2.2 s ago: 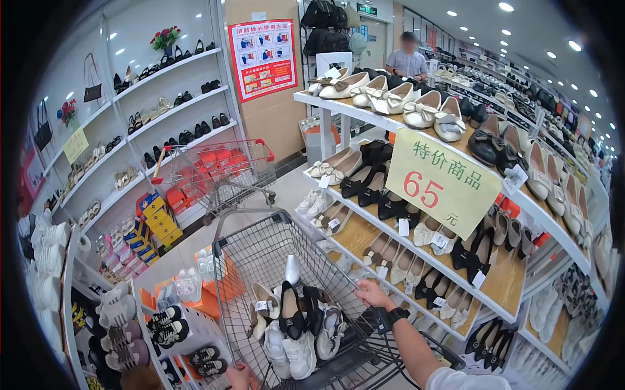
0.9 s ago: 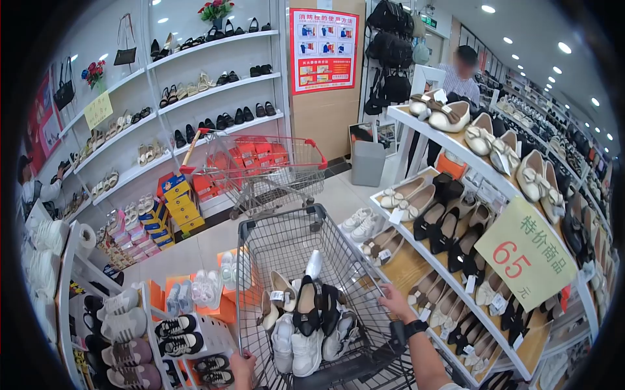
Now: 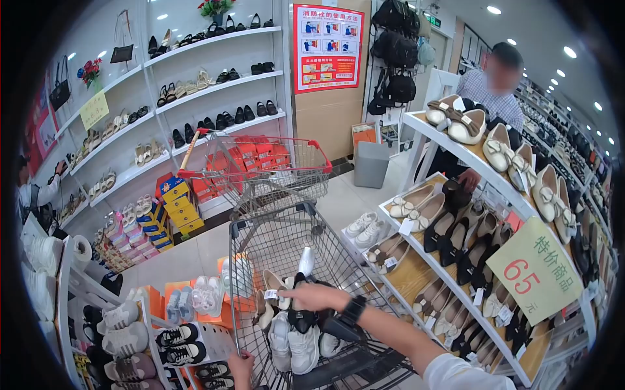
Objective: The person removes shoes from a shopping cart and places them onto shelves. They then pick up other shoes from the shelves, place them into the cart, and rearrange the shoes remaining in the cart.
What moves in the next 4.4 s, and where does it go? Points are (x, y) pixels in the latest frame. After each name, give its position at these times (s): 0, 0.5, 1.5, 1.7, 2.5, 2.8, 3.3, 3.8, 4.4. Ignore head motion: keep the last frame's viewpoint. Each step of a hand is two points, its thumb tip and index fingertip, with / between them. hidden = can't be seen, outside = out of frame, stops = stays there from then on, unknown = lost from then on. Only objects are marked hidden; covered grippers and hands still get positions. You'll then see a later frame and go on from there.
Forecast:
dark gray wire shopping cart: (303, 300) (306, 320) (326, 362) (330, 367) (335, 364) (336, 363) (343, 367) (353, 369) (352, 361)
left hand: (250, 356)/(249, 357) (253, 372)/(251, 373) outside outside outside outside outside outside outside
right hand: (303, 302)/(277, 294) (382, 311)/(385, 308) (398, 361)/(393, 365) (400, 364)/(395, 367) (405, 362)/(402, 367) (405, 360)/(403, 365) (408, 362)/(406, 365) (410, 360)/(407, 364) (417, 356)/(412, 360)

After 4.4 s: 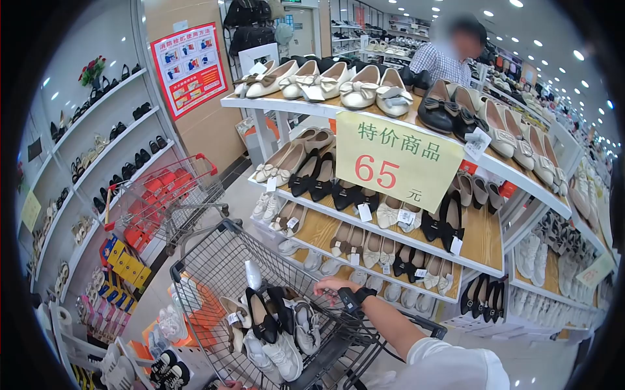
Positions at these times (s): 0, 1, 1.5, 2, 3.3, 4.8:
dark gray wire shopping cart: (269, 314) (303, 333) (296, 329) (295, 344) outside outside
left hand: (235, 379)/(229, 384) outside outside outside outside outside
right hand: (316, 287)/(318, 293) (346, 285)/(347, 290) (349, 286)/(350, 291) (360, 303)/(361, 309) (426, 364)/(422, 366) outside

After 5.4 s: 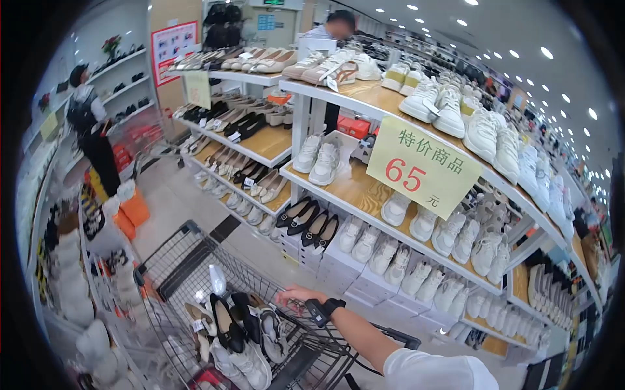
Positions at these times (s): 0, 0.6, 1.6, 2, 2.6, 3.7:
dark gray wire shopping cart: (232, 321) (277, 343) (301, 351) (287, 363) (260, 359) (255, 309)
pair of chunky white sneakers: (242, 366) (242, 366) (242, 366) (294, 387) (262, 362) (281, 364)

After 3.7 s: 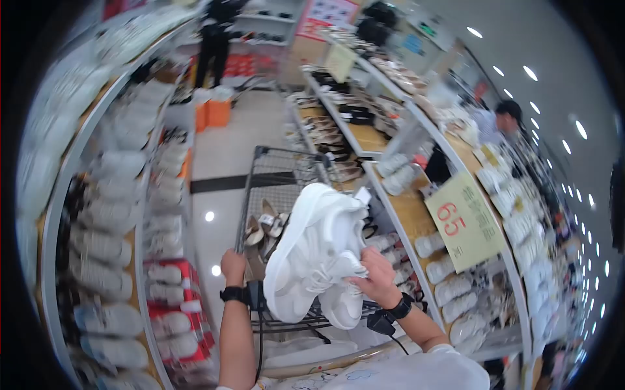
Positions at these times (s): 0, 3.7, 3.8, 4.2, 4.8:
dark gray wire shopping cart: (288, 234) (318, 155) (317, 159) (314, 170) (295, 203)
left hand: (239, 255)/(235, 255) (247, 164)/(244, 165) (242, 172)/(241, 172) (249, 177)/(248, 178) (243, 206)/(241, 209)
right hand: (343, 279)/(359, 267) (378, 190)/(382, 188) (376, 199)/(379, 204) (382, 215)/(384, 224) (335, 212)/(335, 208)

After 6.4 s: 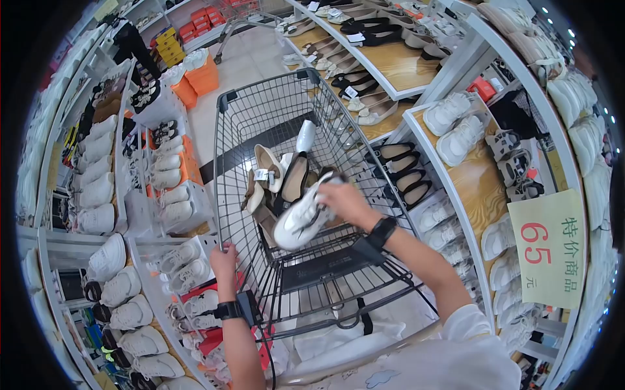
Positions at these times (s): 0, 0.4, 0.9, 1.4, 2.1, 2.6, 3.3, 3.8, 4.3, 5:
dark gray wire shopping cart: (298, 200) (298, 198) (295, 199) (298, 196) (296, 191) (294, 189) (285, 176) (280, 168) (274, 159) (269, 128)
white sneaker with gray-brown trim: (307, 214) (346, 170) (327, 198) (328, 221) (329, 219) (327, 221) (264, 221) (239, 164) stops
pair of black flats: (297, 183) (297, 183) (297, 183) (297, 183) (297, 183) (297, 183) (297, 183) (297, 183) (285, 155) (276, 129)
left hand: (231, 244)/(231, 246) (227, 239)/(227, 241) (224, 238)/(225, 240) (224, 239)/(224, 240) (223, 238)/(223, 240) (223, 236)/(222, 238) (220, 229)/(218, 231) (217, 198)/(197, 172) (204, 154)/(193, 135) (203, 124)/(200, 108)
right hand: (323, 201)/(323, 196) (359, 172)/(358, 163) (343, 199)/(340, 194) (337, 219)/(336, 216) (338, 228)/(338, 226) (334, 226)/(334, 225) (268, 215)/(259, 211) (319, 201)/(313, 187) (313, 182)/(306, 172) (272, 158)/(266, 140)

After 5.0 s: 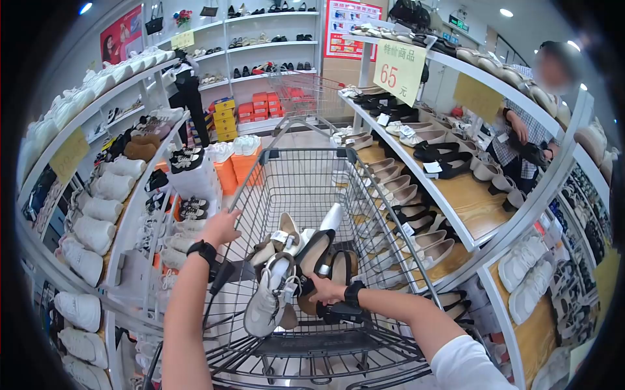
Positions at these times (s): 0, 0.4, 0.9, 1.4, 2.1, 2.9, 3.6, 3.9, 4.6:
dark gray wire shopping cart: (312, 258) (312, 242) stops
white sneaker with gray-brown trim: (270, 294) (270, 294) (270, 294) (270, 294) (276, 251) (282, 208) (283, 218) (283, 226) (269, 260)
pair of black flats: (326, 268) (322, 271) (324, 245) (323, 233) (330, 209) (401, 123) (452, 203) (453, 205) (456, 213)
left hand: (237, 233)/(238, 210) (306, 247)/(313, 239) (305, 271)/(305, 269) (309, 258)/(310, 255) (303, 233)/(303, 231) (297, 230)/(299, 230) (299, 239)/(299, 240) (298, 249)/(300, 249) (288, 265)/(288, 264)
right hand: (312, 301)/(308, 275) (322, 307)/(308, 288) (324, 285)/(312, 275) (329, 264)/(321, 255) (321, 212)/(334, 216) (406, 110)/(423, 127) (439, 202)/(458, 215) (446, 204)/(460, 213) (455, 214)/(464, 213)

